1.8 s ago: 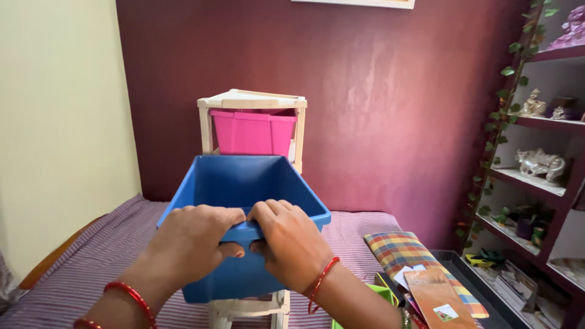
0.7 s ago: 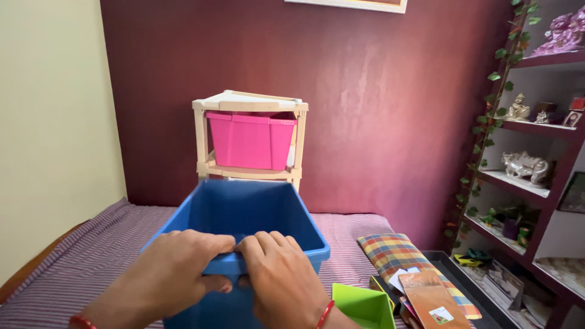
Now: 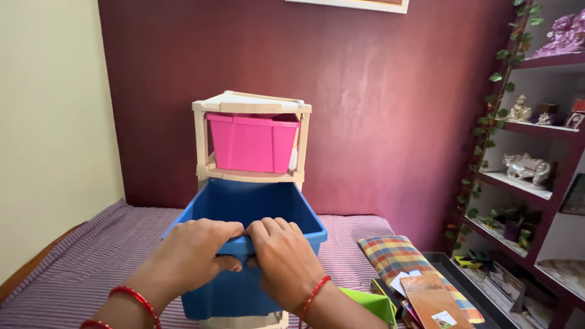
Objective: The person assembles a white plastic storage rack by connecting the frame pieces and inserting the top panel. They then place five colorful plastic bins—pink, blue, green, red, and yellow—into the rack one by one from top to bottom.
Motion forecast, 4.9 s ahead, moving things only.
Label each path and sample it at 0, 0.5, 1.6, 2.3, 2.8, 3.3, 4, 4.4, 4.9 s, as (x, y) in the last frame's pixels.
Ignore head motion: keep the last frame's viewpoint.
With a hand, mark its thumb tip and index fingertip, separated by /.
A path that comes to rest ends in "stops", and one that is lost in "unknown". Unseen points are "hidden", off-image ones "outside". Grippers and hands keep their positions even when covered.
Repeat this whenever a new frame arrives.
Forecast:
blue plastic bin: (245, 238) (246, 231) (236, 214) (244, 214) (251, 213) (246, 212) (246, 212) hidden hidden
left hand: (239, 267)/(238, 242) (240, 250)/(240, 229) (239, 222)/(233, 202) (239, 234)/(240, 197) (243, 231)/(242, 198) (276, 236)/(268, 217) (367, 286)/(360, 276) (389, 328)/(381, 310) outside
right hand: (256, 264)/(251, 241) (254, 246)/(250, 229) (269, 219)/(259, 204) (270, 219)/(261, 195) (274, 225)/(266, 195) (292, 242)/(284, 218) (372, 288)/(367, 273) outside/(388, 310) outside

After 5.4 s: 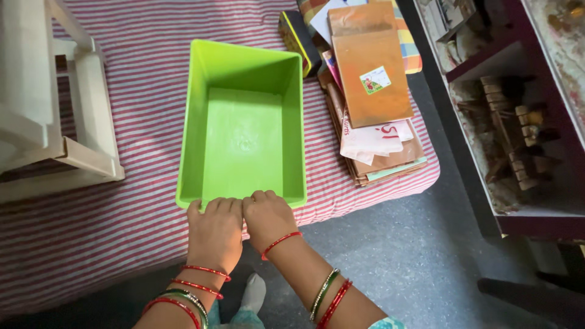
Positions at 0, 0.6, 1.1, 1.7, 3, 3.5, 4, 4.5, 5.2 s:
green plastic bin: (243, 130) (244, 120) (236, 116) (210, 109) (207, 118) (215, 130) (232, 136) (254, 203) (248, 229)
red plastic bin: hidden hidden hidden (162, 143) (169, 123) (177, 128) (195, 133) (219, 207) (201, 198)
yellow plastic bin: hidden hidden hidden (212, 191) (196, 195) (196, 202) (205, 206) (170, 202) (164, 184)
left hand: (232, 225)/(239, 208) (239, 212)/(239, 210) (237, 207)/(238, 201) (190, 148)/(168, 149) (206, 150)/(209, 150) (208, 152)/(208, 155) (213, 154)/(216, 158) (201, 132)/(208, 179) (215, 136)/(183, 170)
right hand: (256, 222)/(251, 212) (263, 226)/(260, 221) (254, 217)/(258, 212) (209, 177)/(227, 156) (207, 159)/(227, 153) (215, 157)/(236, 151) (228, 158)/(249, 155) (217, 172)/(245, 172) (249, 184)/(282, 155)

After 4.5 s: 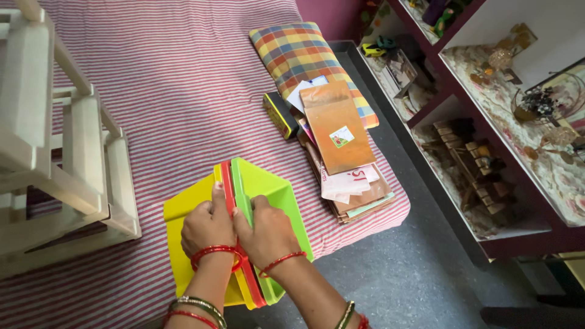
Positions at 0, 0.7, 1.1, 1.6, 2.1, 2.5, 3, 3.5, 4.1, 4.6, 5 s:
green plastic bin: (271, 219) (268, 223) (272, 206) (286, 161) (280, 171) (274, 174) (261, 215) outside outside hidden hidden
red plastic bin: (239, 236) (219, 232) (203, 217) (203, 193) (223, 238) (249, 184) stops
yellow plastic bin: (199, 238) (188, 226) (175, 214) (226, 235) hidden hidden hidden hidden hidden hidden (189, 250)
left hand: (219, 183)/(223, 221) (228, 186)/(201, 217) (209, 191)/(177, 200) (209, 205)/(198, 206) (186, 206)/(185, 219) (174, 193)/(219, 194) (221, 217)/(210, 202) (143, 296)/(141, 271) outside unknown
right hand: (234, 211)/(254, 211) (260, 217)/(282, 194) (276, 201)/(288, 173) (284, 205)/(278, 184) (282, 218)/(273, 202) (280, 217)/(271, 201) (266, 241)/(254, 226) outside/(184, 313) outside unknown

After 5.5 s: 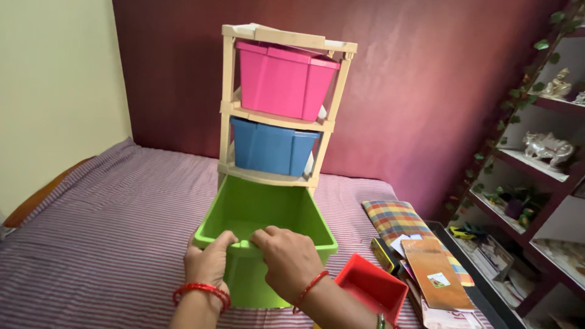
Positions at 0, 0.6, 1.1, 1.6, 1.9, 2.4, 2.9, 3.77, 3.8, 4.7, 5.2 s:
green plastic bin: (265, 236) (272, 230) (265, 228) (254, 221) (253, 217) (258, 221) (265, 223) (244, 216) stops
red plastic bin: (368, 291) (368, 291) (368, 291) (368, 291) (368, 291) (368, 291) (368, 291) (368, 291) (368, 291) (360, 293) (358, 300)
left hand: (233, 237)/(216, 222) (245, 229)/(231, 213) (239, 213)/(221, 211) (248, 210)/(220, 201) (256, 217)/(227, 211) (268, 224)/(250, 202) (270, 228)/(256, 201) (341, 261)/(332, 244) (344, 264)/(334, 246) outside outside
right hand: (271, 260)/(258, 244) (279, 250)/(267, 235) (270, 235)/(261, 221) (266, 218)/(258, 211) (278, 217)/(269, 206) (282, 215)/(271, 196) (279, 216)/(273, 195) (341, 259)/(340, 240) (344, 261)/(343, 242) outside/(350, 323) outside

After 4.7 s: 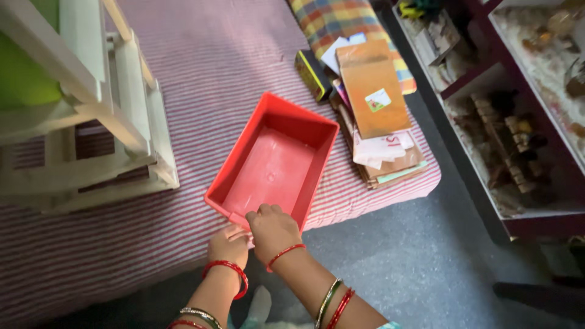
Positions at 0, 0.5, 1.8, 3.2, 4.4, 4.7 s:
red plastic bin: (272, 166) (274, 164) (276, 174) (288, 188) (291, 234) (298, 232)
yellow plastic bin: hidden hidden (225, 189) (230, 175) (246, 192) (244, 209)
left hand: (247, 234)/(252, 227) (247, 246)/(240, 233) (240, 160)/(241, 167) (262, 161)/(257, 184) (274, 203)/(257, 221) (282, 204)/(279, 212)
right hand: (260, 242)/(254, 224) (257, 242)/(255, 223) (241, 175)/(257, 166) (271, 170)/(271, 172) (278, 210)/(282, 210) (286, 215)/(291, 201)

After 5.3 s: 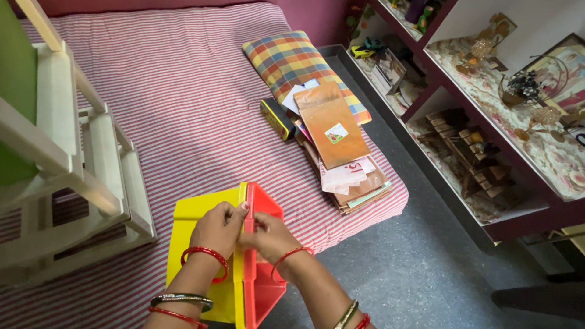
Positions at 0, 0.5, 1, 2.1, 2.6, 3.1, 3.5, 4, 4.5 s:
red plastic bin: (263, 256) (254, 258) (242, 254) (253, 220) (265, 193) (272, 199) (279, 189) (264, 186) (263, 170)
yellow plastic bin: (206, 251) (197, 244) (185, 232) (203, 192) (210, 186) (225, 181) (231, 180) (203, 183) (194, 184)
left hand: (246, 206)/(232, 226) (235, 204)/(230, 219) (223, 203)/(217, 219) (251, 157)/(239, 178) (242, 173)/(231, 184) (250, 181)/(240, 194) (261, 182)/(253, 190) (230, 170)/(215, 179) (210, 178)/(188, 184)
right hand: (240, 240)/(242, 225) (245, 196)/(251, 217) (235, 197)/(239, 214) (258, 167)/(262, 181) (248, 178)/(253, 183) (268, 171)/(271, 188) (257, 189)/(260, 194) (271, 180)/(273, 188) (274, 181)/(280, 168)

